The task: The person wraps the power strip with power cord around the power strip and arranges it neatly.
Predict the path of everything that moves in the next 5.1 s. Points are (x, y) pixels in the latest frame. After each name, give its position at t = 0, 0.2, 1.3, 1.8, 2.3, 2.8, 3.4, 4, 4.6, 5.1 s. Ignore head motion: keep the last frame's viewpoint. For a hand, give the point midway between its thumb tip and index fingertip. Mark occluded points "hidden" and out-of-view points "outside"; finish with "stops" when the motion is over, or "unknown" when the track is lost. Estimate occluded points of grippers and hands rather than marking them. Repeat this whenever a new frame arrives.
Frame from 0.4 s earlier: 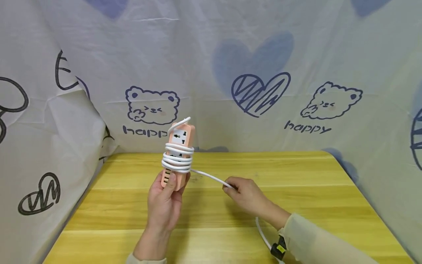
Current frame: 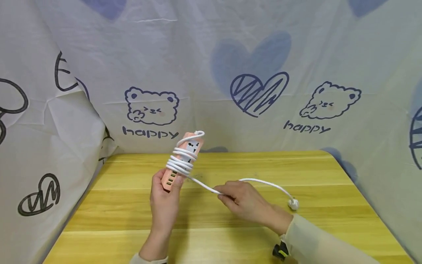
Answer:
pink power strip with white cord: (183, 161) (197, 168) (222, 204) (203, 166) (203, 170) (180, 160) (204, 178) (226, 205) (211, 176) (200, 174)
left hand: (176, 170) (187, 175) (206, 197) (194, 175) (197, 182) (179, 171) (193, 185) (212, 207) (200, 182) (188, 180)
right hand: (214, 191) (211, 193) (214, 176) (212, 177) (206, 177) (223, 185) (221, 185) (220, 173) (220, 167) (217, 189)

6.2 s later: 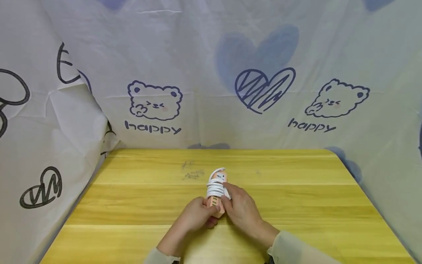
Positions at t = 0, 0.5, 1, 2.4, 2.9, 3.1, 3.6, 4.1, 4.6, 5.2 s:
pink power strip with white cord: (216, 192) (226, 198) (225, 201) (229, 197) (228, 197) (229, 196) (225, 197) (218, 198) (225, 198) (219, 199)
left hand: (216, 204) (224, 216) (220, 213) (212, 183) (210, 182) (210, 181) (211, 184) (207, 185) (212, 187) (206, 188)
right hand: (220, 186) (221, 184) (219, 186) (229, 189) (227, 189) (229, 189) (228, 189) (224, 190) stops

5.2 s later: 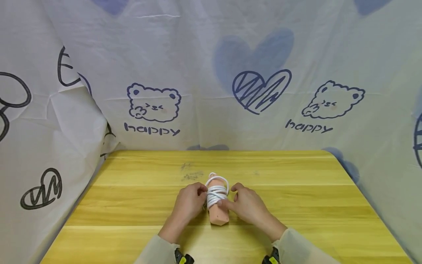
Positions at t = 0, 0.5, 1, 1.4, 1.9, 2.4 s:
pink power strip with white cord: (218, 199) (219, 199) (222, 198) (224, 198) (228, 199) (229, 199)
left hand: (205, 188) (207, 188) (208, 185) (216, 182) (218, 183) (217, 177)
right hand: (223, 193) (219, 196) (222, 204) (223, 201) (227, 198) (231, 196)

